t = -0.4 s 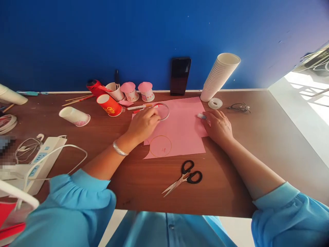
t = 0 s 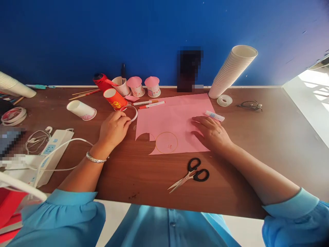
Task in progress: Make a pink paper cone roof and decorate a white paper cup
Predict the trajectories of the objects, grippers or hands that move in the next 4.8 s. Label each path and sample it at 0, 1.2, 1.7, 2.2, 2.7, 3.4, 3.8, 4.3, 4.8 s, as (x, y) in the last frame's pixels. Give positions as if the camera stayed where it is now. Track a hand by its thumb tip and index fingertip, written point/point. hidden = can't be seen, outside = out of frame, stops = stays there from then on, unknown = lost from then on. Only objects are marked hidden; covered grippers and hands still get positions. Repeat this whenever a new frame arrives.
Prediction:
thin roll of tape: (129, 114) (131, 115) (138, 116) stops
pink paper sheet with a drawn circle: (175, 129) (177, 135) (184, 146) hidden hidden (147, 138) (140, 137) (143, 133) (145, 131)
left hand: (129, 121)/(130, 122) (131, 122)/(133, 122) (137, 124)/(139, 122) (142, 125)/(141, 129) (161, 135)/(172, 119) (137, 119)/(136, 112) (134, 118)/(131, 113) (130, 114)/(129, 109) (132, 114)/(132, 110)
right hand: (194, 130)/(190, 123) (207, 160)/(203, 159) (228, 159)/(225, 163) unknown

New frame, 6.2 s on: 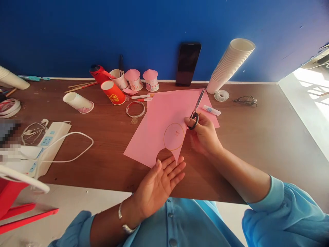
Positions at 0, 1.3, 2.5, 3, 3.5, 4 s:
pink paper sheet with a drawn circle: (162, 123) (148, 119) (151, 119) stops
black-handled scissors: (194, 113) (178, 138) (181, 138) stops
left hand: (161, 158)/(177, 156) (160, 124)/(174, 123) (169, 132)/(158, 147) (167, 133)/(165, 142) unknown
right hand: (185, 119)/(191, 118) (178, 142)/(172, 151) (180, 142)/(174, 152) stops

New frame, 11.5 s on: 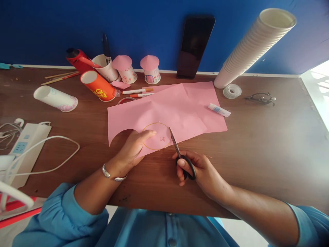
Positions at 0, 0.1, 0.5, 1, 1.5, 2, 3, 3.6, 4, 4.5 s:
pink paper sheet with a drawn circle: (155, 115) (155, 115) (157, 117) (157, 119) (161, 123) (163, 124) (163, 124) (162, 125) (165, 126) (169, 129)
left hand: (158, 129)/(161, 132) (158, 130)/(162, 131) (159, 129)/(162, 130) (159, 131)/(163, 132) (160, 135)/(164, 136) (158, 134)/(157, 139) (158, 135)/(151, 142) (158, 134)/(155, 139) (160, 137)/(164, 137) (162, 140)/(167, 137)
right hand: (176, 156)/(174, 163) (176, 157)/(174, 163) (175, 157)/(174, 164) (175, 158)/(175, 165) (175, 159)/(177, 167) (174, 162)/(175, 166) (174, 160)/(176, 169) (175, 164)/(175, 169) (176, 166)/(179, 168) (174, 164)/(175, 161)

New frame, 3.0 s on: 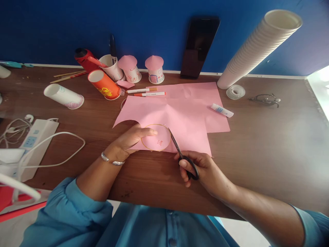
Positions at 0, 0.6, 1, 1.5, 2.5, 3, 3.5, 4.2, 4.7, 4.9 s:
pink paper sheet with a drawn circle: (166, 123) (165, 123) (168, 124) (172, 127) stops
left hand: (161, 133)/(155, 140) (161, 132)/(159, 137) (163, 135)/(167, 135) (166, 138)/(170, 135) (167, 140)/(174, 134) (167, 142)/(176, 129) (167, 141)/(175, 129) (166, 141)/(175, 132) stops
right hand: (177, 158)/(178, 167) (178, 161)/(177, 167) (179, 163)/(181, 166) (177, 162)/(177, 160) (181, 163)/(178, 162) (181, 164)/(181, 165) (181, 163)/(183, 166) (183, 163)/(184, 168) stops

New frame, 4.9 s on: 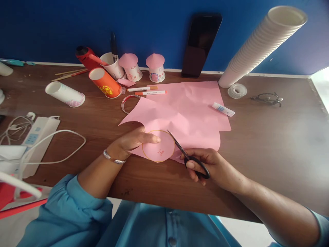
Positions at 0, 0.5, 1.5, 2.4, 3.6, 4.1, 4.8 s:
pink paper sheet with a drawn circle: (173, 128) (173, 130) (172, 135) (172, 137) (185, 126) (186, 123) (186, 128)
black-handled scissors: (185, 154) (185, 155) (185, 158) (186, 159) (191, 144) (189, 147) (196, 148)
left hand: (166, 139)/(175, 133) (163, 141)/(168, 140) (163, 147)/(169, 145) (161, 148)/(171, 143) (146, 127)/(169, 127) (167, 123)/(172, 120) (169, 128)/(170, 127)
right hand: (183, 163)/(185, 168) (185, 163)/(182, 166) (184, 166)/(180, 167) (186, 168)/(182, 169) (192, 148)/(185, 150) (182, 156)/(182, 151) (190, 157)/(195, 160)

